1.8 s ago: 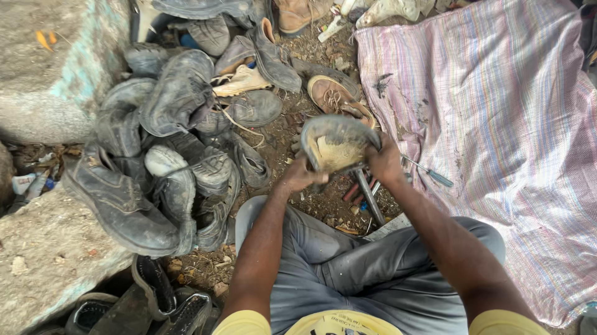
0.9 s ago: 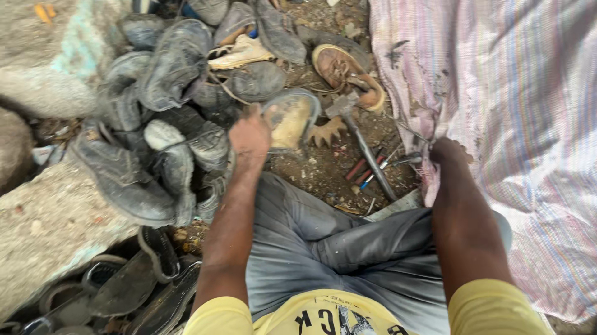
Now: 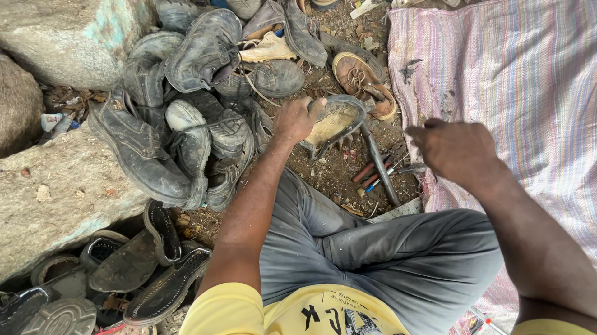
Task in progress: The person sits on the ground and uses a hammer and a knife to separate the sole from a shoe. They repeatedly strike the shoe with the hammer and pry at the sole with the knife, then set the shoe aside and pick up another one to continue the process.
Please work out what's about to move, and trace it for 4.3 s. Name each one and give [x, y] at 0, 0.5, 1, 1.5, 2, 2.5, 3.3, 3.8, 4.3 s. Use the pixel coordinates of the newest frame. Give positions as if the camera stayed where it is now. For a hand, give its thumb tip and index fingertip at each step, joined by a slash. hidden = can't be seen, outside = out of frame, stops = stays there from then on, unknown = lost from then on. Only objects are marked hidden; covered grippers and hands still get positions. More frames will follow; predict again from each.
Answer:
worn grey shoe sole: [333, 122] [327, 122] [345, 125] [342, 125] [342, 123] [306, 117] [311, 116] [290, 111] [290, 111]
long screwdriver with teal handle: [420, 115] [375, 107] [361, 96] hidden hidden hidden hidden [343, 174] [338, 178]
left hand: [325, 100]/[309, 114] [315, 104]/[305, 111] [342, 108]/[325, 115] [337, 106]/[319, 106] [326, 102]/[319, 100] [288, 102]/[277, 101] [288, 107]/[279, 109] [272, 97]/[260, 101] [271, 96]/[260, 102]
right hand: [423, 139]/[409, 132] [414, 105]/[396, 104] [401, 81]/[405, 91] [362, 104]/[370, 100] [358, 173]/[367, 163] [377, 184]/[376, 178] [354, 174]/[362, 176] [364, 196]/[358, 181] [349, 200]/[353, 192]

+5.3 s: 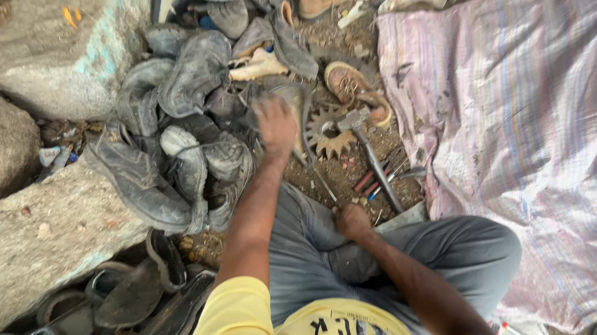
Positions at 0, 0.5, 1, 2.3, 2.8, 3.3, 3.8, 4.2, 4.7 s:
worn grey shoe sole: [291, 114] [273, 108] [272, 108] [292, 105] [294, 100] [294, 100] [296, 100] [294, 100] [292, 101]
long screwdriver with teal handle: [329, 190] [328, 182] [333, 184] [414, 144] [415, 149] [416, 135] stops
knife with blue handle: [384, 183] [384, 183] [384, 183] [384, 183] [384, 183] [384, 183] [384, 183] [397, 163] [342, 134]
left hand: [292, 110]/[279, 97] [303, 127]/[283, 119] [299, 123]/[293, 119] [334, 150]/[327, 137] [338, 148]/[332, 137] [333, 143]/[331, 134] stops
right hand: [337, 211]/[341, 211] [337, 205]/[343, 204] [348, 206]/[351, 207] [386, 168]/[405, 172] [391, 168]/[410, 169] [401, 170]/[417, 160] [383, 173]/[388, 183] [400, 161]/[399, 162] [353, 150]/[355, 148]

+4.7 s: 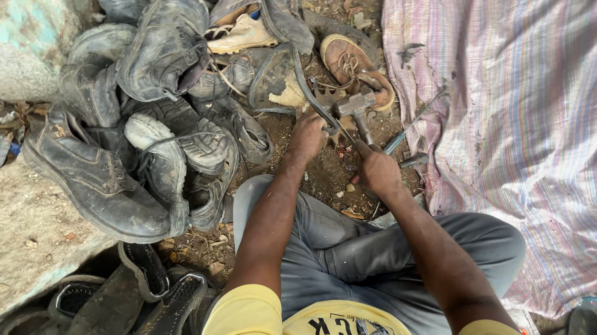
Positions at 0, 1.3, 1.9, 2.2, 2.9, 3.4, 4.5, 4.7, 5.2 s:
worn grey shoe sole: [285, 86] [282, 93] [281, 87] [278, 88] [281, 87] [284, 89] [310, 124] [310, 113] [319, 129]
knife with blue handle: [353, 141] [347, 144] [338, 132] [345, 140] [358, 136] [379, 148] [329, 104] [334, 94] [382, 124]
left hand: [327, 136]/[326, 128] [327, 128]/[325, 126] [327, 125]/[325, 128] [322, 129]/[321, 134] [319, 129]/[316, 136] [330, 132]/[323, 121] [293, 88]/[302, 110] [293, 74]/[304, 95] [347, 104]/[351, 125]
right hand: [357, 151]/[357, 148] [356, 167]/[357, 143] [349, 148]/[348, 138] [350, 176]/[361, 142] [351, 179]/[359, 135] [381, 163]/[384, 155] [307, 139]/[310, 126] [309, 126]/[315, 112] [353, 153]/[356, 141]

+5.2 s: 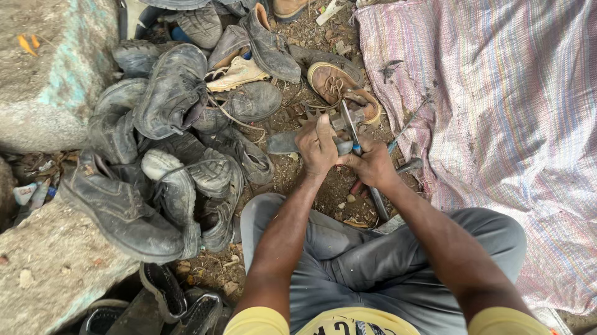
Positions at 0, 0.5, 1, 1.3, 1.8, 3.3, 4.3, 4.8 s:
worn grey shoe sole: [303, 143] [302, 141] [299, 126] [292, 124] [287, 122] stops
knife with blue handle: [352, 130] [377, 156] [401, 178] [360, 158] [351, 153] [345, 167] [346, 162] [341, 159]
left hand: [323, 118]/[332, 137] [336, 112]/[337, 133] [324, 134]/[323, 142] [340, 138]/[334, 141] [331, 147]/[329, 139] [328, 148]/[327, 140] [331, 151]/[331, 133] [323, 152]/[331, 133]
right hand: [338, 161]/[340, 150] [358, 149]/[371, 134] [378, 151]/[374, 142] [360, 160]/[361, 146] [356, 164]/[354, 148] [357, 187]/[346, 157] [361, 182]/[352, 158] [346, 178]/[348, 161]

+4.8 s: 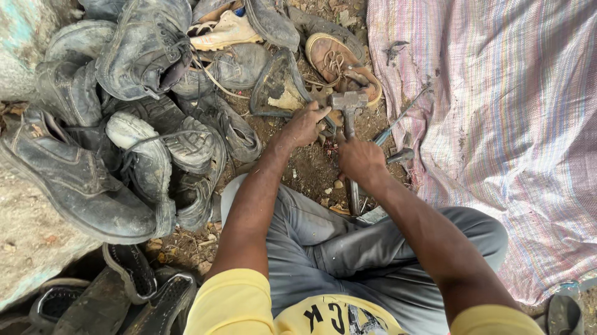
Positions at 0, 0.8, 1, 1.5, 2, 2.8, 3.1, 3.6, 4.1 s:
worn grey shoe sole: [284, 89] [287, 93] [292, 89] [309, 142] [323, 151] [306, 155] [305, 157] [309, 155] [310, 153]
knife with blue handle: [340, 140] [376, 149] [372, 146] [354, 137] [340, 138] [333, 130] [333, 128] [344, 129] [342, 122]
left hand: [318, 129]/[328, 110] [332, 136]/[328, 118] [335, 135]/[329, 118] [271, 108]/[284, 116] [316, 123]/[316, 140] [320, 122]/[322, 136] [319, 123]/[320, 136] [333, 123]/[332, 130] [330, 120]/[332, 130]
right hand: [343, 161]/[346, 143] [377, 161]/[379, 139] [372, 157]/[373, 138] [357, 159]/[354, 152] [343, 162]/[348, 130] [342, 165]/[344, 132] [346, 160]/[343, 127] [350, 163]/[354, 129] [347, 157]/[350, 123]

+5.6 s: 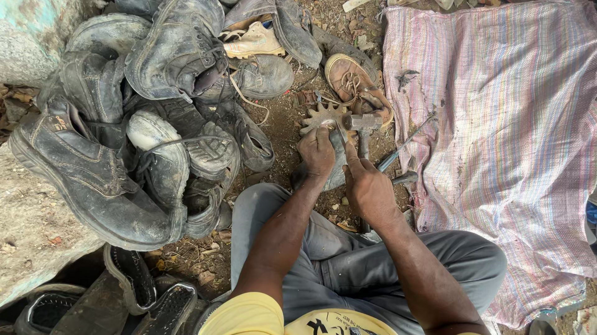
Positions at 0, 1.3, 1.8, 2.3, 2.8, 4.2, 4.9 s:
worn grey shoe sole: [331, 163] [341, 144] [334, 156] [336, 156] [338, 156] [332, 153] [327, 157]
knife with blue handle: [345, 144] [369, 174] [343, 130] [351, 133] [342, 118] [348, 146] [326, 108]
left hand: [321, 127]/[327, 141] [324, 116]/[321, 130] [323, 115]/[329, 129] [331, 109]/[329, 120] [321, 103]/[323, 120] [313, 106]/[316, 118] [306, 107]/[314, 108]
right hand: [345, 170]/[350, 143] [356, 207]/[358, 193] [348, 152]/[349, 126] [349, 159]/[352, 135] [348, 140]/[347, 118] [346, 168]/[353, 146] [334, 137]/[336, 114]

